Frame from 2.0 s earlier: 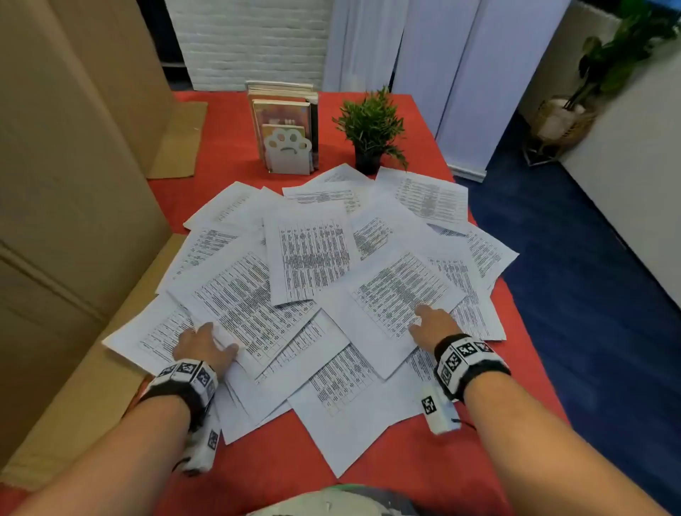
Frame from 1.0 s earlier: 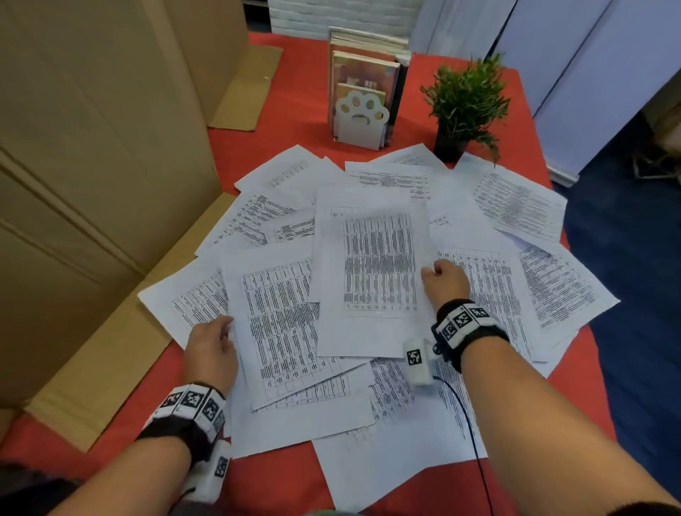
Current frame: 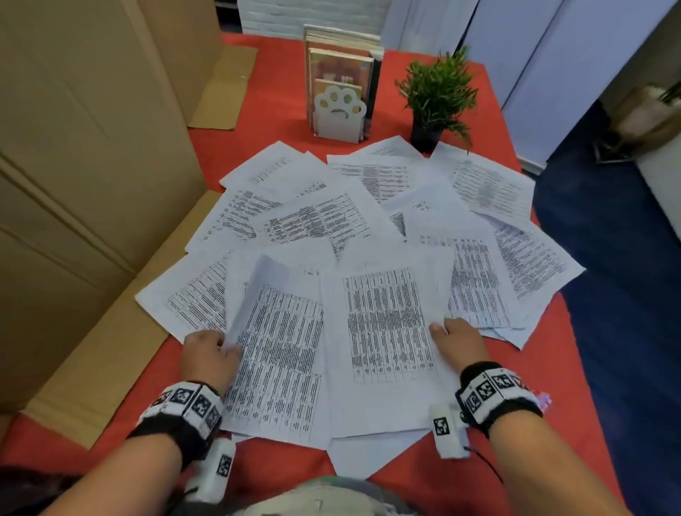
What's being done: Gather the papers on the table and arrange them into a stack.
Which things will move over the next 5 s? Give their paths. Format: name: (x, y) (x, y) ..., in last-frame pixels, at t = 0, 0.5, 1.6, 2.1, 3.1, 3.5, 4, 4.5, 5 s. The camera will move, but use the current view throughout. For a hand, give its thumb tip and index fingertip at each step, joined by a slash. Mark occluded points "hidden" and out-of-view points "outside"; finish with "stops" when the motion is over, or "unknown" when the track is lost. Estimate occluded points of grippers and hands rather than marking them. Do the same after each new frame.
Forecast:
stack of printed papers: (335, 346) (272, 336) (349, 319) (340, 301) (396, 284) (416, 301) (352, 260) (329, 248) (329, 242)
left hand: (237, 346)/(229, 352) (212, 335)/(211, 337) (253, 331)/(257, 326) (255, 307)/(260, 307) (264, 279)/(260, 275) (286, 318)/(273, 286) (243, 342)/(212, 305) (182, 338)/(177, 335) (119, 326)/(119, 328)
right hand: (435, 323)/(446, 342) (451, 343)/(457, 328) (424, 317)/(424, 309) (400, 298)/(399, 279) (444, 308)/(442, 291) (465, 323)/(465, 309) (395, 284)/(398, 276) (369, 264)/(374, 257) (376, 257)/(386, 232)

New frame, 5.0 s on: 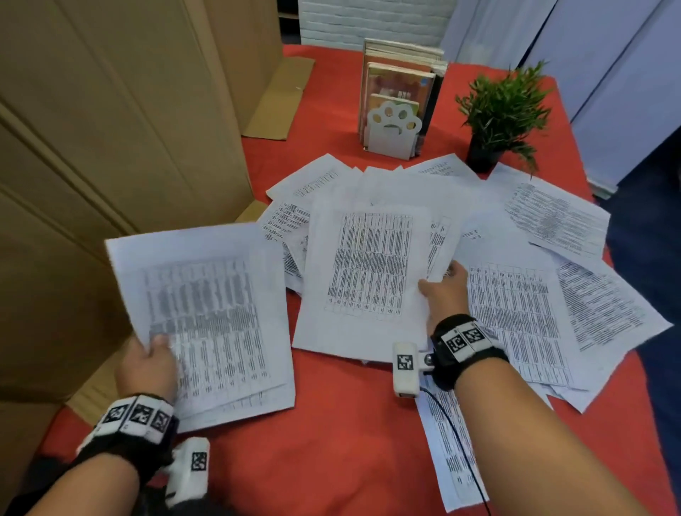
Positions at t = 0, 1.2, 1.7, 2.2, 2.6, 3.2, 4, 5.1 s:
stack of printed papers: (370, 266) (378, 363) (327, 341) (359, 345) (377, 357) (345, 360) (365, 376) (400, 384)
left hand: (158, 335)/(158, 335) (337, 351)/(331, 354) (294, 357)/(288, 344) (326, 358)/(324, 345) (339, 360)/(332, 337) (309, 366)/(301, 348) (318, 374)/(318, 351) (366, 370)/(340, 338)
right hand: (420, 287)/(433, 261) (466, 371)/(461, 352) (546, 349)/(575, 329) (506, 382)/(499, 356) (480, 365)/(477, 347) (537, 379)/(520, 357) (478, 391)/(482, 369) (458, 383)/(463, 366)

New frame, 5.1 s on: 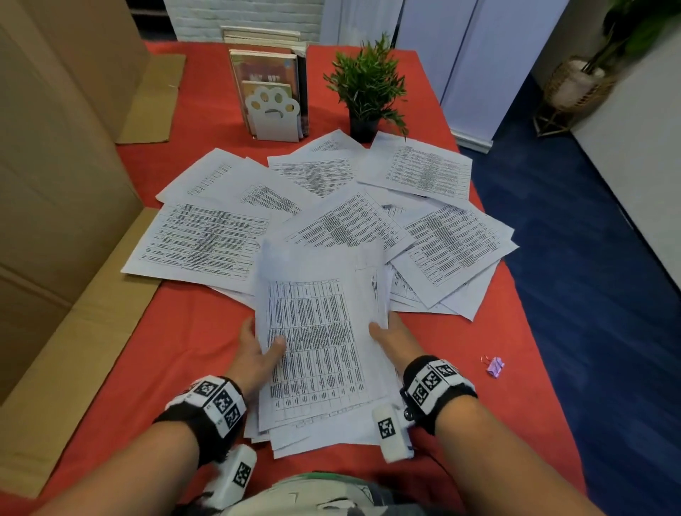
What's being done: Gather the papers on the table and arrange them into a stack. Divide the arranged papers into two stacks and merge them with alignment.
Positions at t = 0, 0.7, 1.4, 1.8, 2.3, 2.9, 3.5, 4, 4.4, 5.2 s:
stack of printed papers: (319, 340) (318, 264) (322, 299) (323, 294) (319, 286) (320, 288) (188, 339) (147, 345) stops
stack of printed papers: hidden hidden hidden hidden hidden hidden (344, 243) (344, 243) (368, 240) (378, 303)
left hand: (285, 337)/(257, 317) (268, 296)/(263, 274) (232, 226)/(218, 227) (274, 311)/(200, 240) (271, 311)/(274, 290) (272, 312)/(285, 305) (130, 348)/(131, 347) (227, 308)/(213, 278) (326, 286)/(302, 250) (336, 353)/(333, 304)
right hand: (365, 323)/(371, 310) (367, 286)/(385, 246) (360, 315)/(363, 288) (361, 311)/(368, 290) (352, 311)/(353, 283) (350, 304)/(349, 311) (380, 327)/(372, 303) (411, 301)/(401, 293) (484, 278)/(492, 266) (454, 304)/(442, 290)

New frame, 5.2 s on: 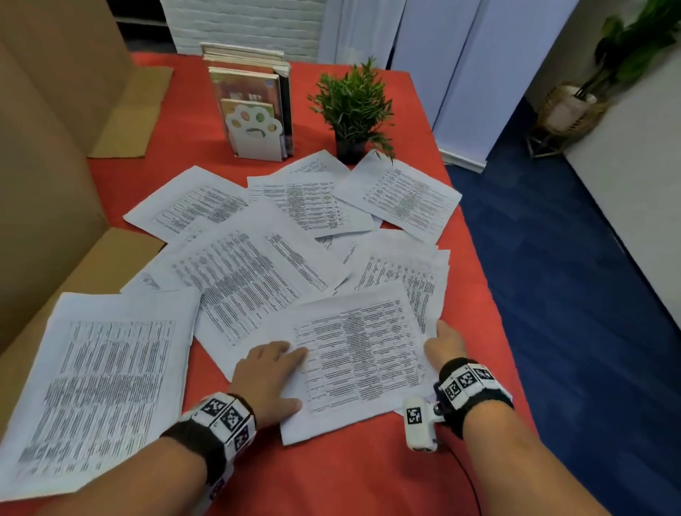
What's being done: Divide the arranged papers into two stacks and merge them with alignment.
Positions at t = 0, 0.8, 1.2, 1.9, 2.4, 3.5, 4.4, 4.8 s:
stack of printed papers: (351, 346) (348, 355) (332, 317) (316, 295) (338, 276) (273, 322) (316, 316) (310, 351)
left hand: (302, 401)/(304, 343) (296, 363)/(289, 361) (234, 360)/(241, 365) (175, 352)/(176, 353) (169, 360)/(169, 358) (219, 350)/(220, 347) (255, 332)/(207, 321) (244, 363)/(188, 332)
right hand: (436, 345)/(423, 327) (421, 274)/(414, 262) (400, 241)/(397, 254) (429, 252)/(420, 245) (398, 285)/(396, 294) (329, 278)/(337, 254) (419, 317)/(436, 299) (426, 324)/(424, 317)

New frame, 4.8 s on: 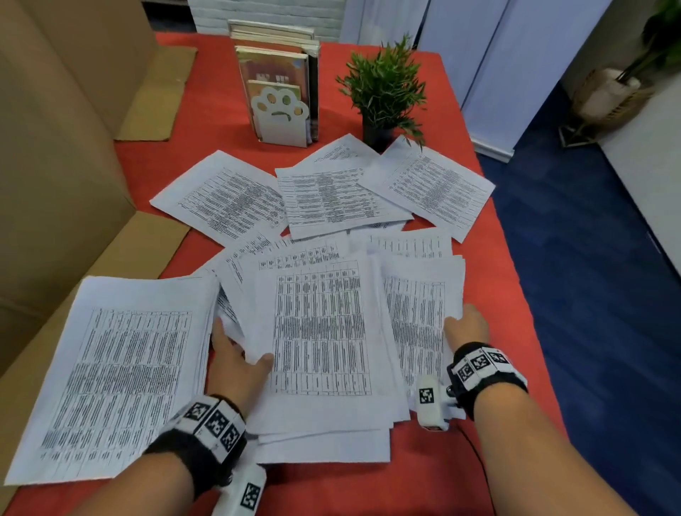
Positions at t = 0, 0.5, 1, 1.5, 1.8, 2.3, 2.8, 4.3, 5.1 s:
stack of printed papers: (330, 340) (336, 332) (333, 304) (354, 368) (354, 368) (354, 368) (354, 368) (290, 264) (225, 260)
left hand: (270, 353)/(215, 320) (267, 352)/(262, 340) (219, 350)/(219, 345) (244, 300)/(251, 293) unknown
right hand: (455, 320)/(452, 313) (472, 289)/(472, 297) (428, 278)/(423, 290) (412, 318)/(411, 281) (412, 257)/(403, 237) (409, 239)/(397, 222) (377, 213)/(368, 194) (329, 238)/(322, 218) (385, 234)/(414, 224)

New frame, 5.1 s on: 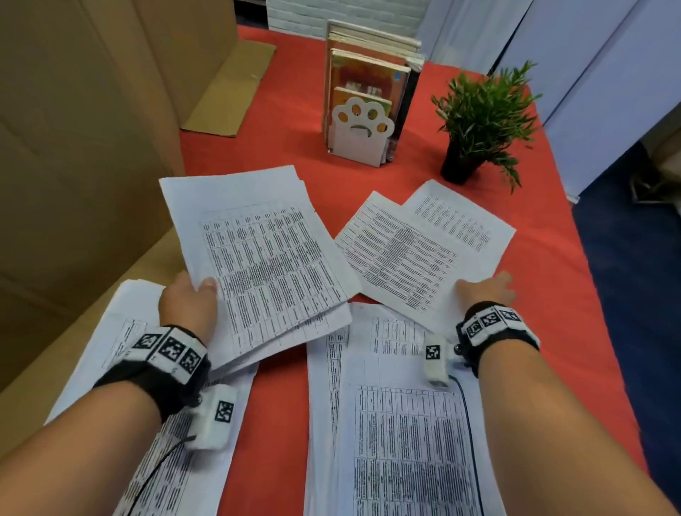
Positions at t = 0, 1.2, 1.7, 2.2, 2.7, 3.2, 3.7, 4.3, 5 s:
stack of printed papers: (266, 271) (351, 385) (333, 387) (358, 394) (371, 400) (362, 398) (396, 302) (397, 351) (386, 330)
left hand: (206, 277)/(204, 275) (296, 427)/(288, 431) (271, 438)/(259, 401) (330, 444)/(308, 399) (327, 443)/(308, 406) (313, 444)/(317, 388) (326, 386)/(318, 328) (395, 398)/(332, 350) (344, 427)/(340, 377)
right hand: (464, 286)/(499, 280) (434, 492)/(445, 448) (496, 469)/(490, 443) (524, 469)/(508, 421) (488, 484)/(499, 448) (464, 503)/(473, 449) (549, 435)/(580, 430) (575, 512)/outside (494, 461)/(526, 410)

